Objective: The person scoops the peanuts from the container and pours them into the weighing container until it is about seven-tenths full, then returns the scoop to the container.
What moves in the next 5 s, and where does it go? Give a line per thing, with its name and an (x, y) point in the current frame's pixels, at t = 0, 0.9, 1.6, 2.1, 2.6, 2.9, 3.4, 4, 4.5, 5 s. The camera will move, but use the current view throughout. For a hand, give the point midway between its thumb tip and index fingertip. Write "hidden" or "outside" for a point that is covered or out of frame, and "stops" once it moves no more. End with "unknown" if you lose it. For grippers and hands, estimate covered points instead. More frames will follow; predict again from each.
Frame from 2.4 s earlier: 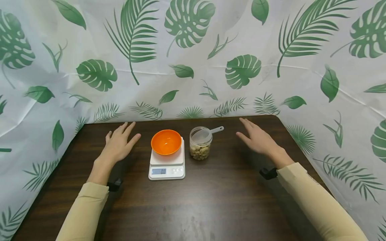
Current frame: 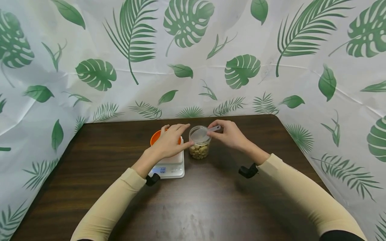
translucent plastic scoop: (203, 135) (206, 130) (209, 127) (208, 129) (208, 129) (203, 132) (202, 132) (205, 129) stops
right hand: (214, 132) (216, 126) (219, 123) (218, 125) (216, 124) (211, 129) (211, 129) (215, 126) stops

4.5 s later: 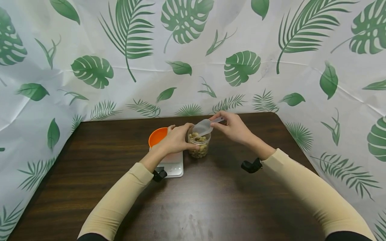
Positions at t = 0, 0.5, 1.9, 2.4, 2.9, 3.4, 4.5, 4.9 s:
translucent plastic scoop: (206, 127) (204, 128) (201, 130) (200, 131) (199, 131) (205, 126) (200, 131) (203, 129)
right hand: (217, 124) (215, 124) (213, 128) (211, 129) (209, 128) (216, 123) (210, 129) (212, 124)

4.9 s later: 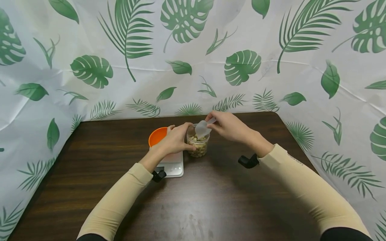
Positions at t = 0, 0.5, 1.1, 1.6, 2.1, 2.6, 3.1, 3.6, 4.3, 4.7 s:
small bunch of peanuts: hidden hidden (191, 134) (192, 134) (193, 135) (193, 130) (194, 129) (196, 128) (196, 126) (195, 124)
right hand: (212, 124) (210, 127) (213, 127) (214, 128) (215, 129) (219, 125) (221, 125) (225, 124) stops

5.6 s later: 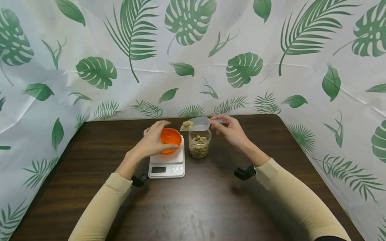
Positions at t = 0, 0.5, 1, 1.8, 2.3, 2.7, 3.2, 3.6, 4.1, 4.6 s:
translucent plastic scoop: (201, 124) (195, 125) (189, 126) (184, 129) (186, 128) (188, 128) (197, 126) (202, 124) (207, 124) (208, 128)
small bunch of peanuts: (188, 124) (181, 126) (176, 128) (164, 143) (167, 145) (167, 145) (167, 145) (167, 145) hidden hidden
left hand: (181, 134) (173, 138) (171, 140) (172, 141) (172, 141) (171, 140) (172, 138) (179, 135) (188, 133) (196, 135)
right hand: (218, 121) (211, 122) (204, 123) (198, 124) (199, 124) (203, 123) (211, 121) (218, 120) (222, 119) (220, 122)

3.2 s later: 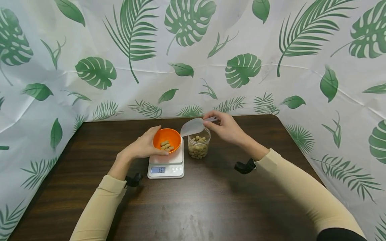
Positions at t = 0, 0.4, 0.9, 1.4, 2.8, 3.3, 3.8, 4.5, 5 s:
translucent plastic scoop: (196, 126) (202, 124) (207, 125) (208, 128) (202, 132) (200, 132) (200, 133) (200, 132) (203, 129)
left hand: (172, 139) (179, 135) (187, 133) (196, 135) (201, 138) stops
right hand: (210, 121) (217, 120) (221, 119) (219, 122) (210, 128) (209, 130) (209, 130) (211, 128) (216, 126)

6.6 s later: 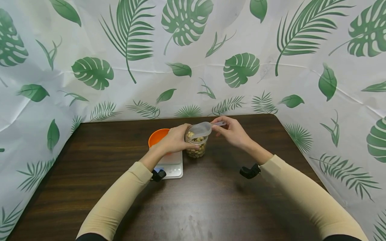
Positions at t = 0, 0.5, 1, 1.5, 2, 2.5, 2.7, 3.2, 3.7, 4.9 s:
translucent plastic scoop: (204, 129) (207, 126) (208, 127) (206, 127) (207, 127) (208, 127) (207, 126) (200, 124) (193, 125) (191, 126)
small bunch of peanuts: (190, 135) (191, 131) (192, 131) (190, 131) (191, 129) (191, 128) (190, 127) (183, 126) (177, 128) (163, 143)
left hand: (203, 136) (203, 136) (202, 135) (200, 136) (200, 136) (188, 134) (179, 136) (170, 140) stops
right hand: (219, 126) (222, 124) (225, 124) (222, 125) (223, 125) (224, 126) (223, 125) (217, 122) (210, 122) (206, 122)

